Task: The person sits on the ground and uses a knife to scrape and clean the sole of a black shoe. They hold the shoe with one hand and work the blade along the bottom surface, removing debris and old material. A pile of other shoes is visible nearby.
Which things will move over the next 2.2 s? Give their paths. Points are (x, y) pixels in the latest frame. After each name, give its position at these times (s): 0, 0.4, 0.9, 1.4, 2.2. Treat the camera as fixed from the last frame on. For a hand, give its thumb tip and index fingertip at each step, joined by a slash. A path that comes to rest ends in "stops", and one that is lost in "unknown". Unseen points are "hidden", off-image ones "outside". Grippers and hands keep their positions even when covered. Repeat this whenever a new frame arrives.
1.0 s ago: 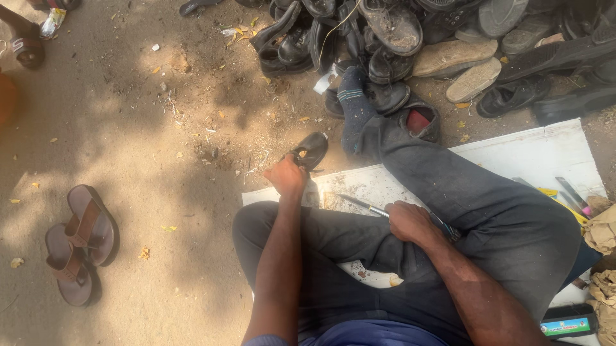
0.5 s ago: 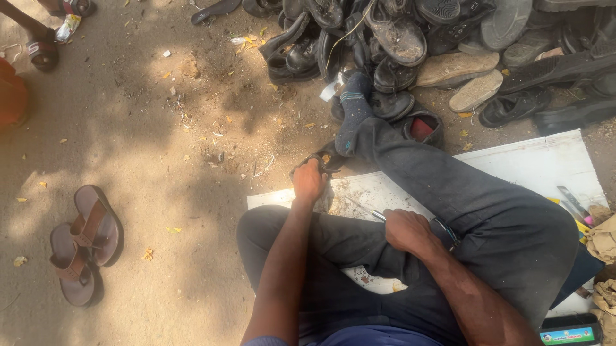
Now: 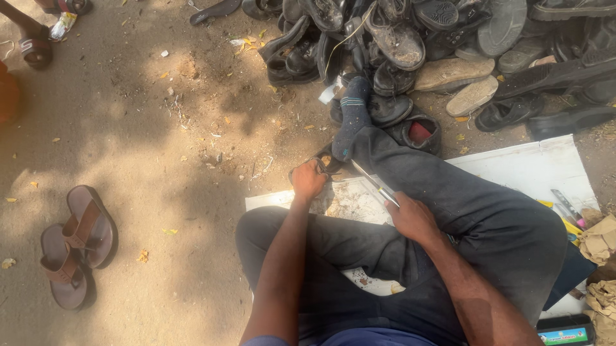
metal knife: (377, 186) (346, 175) (337, 169) (337, 169) (342, 173)
right hand: (389, 204)/(394, 202) (356, 187)/(354, 172) (349, 189)/(349, 172) stops

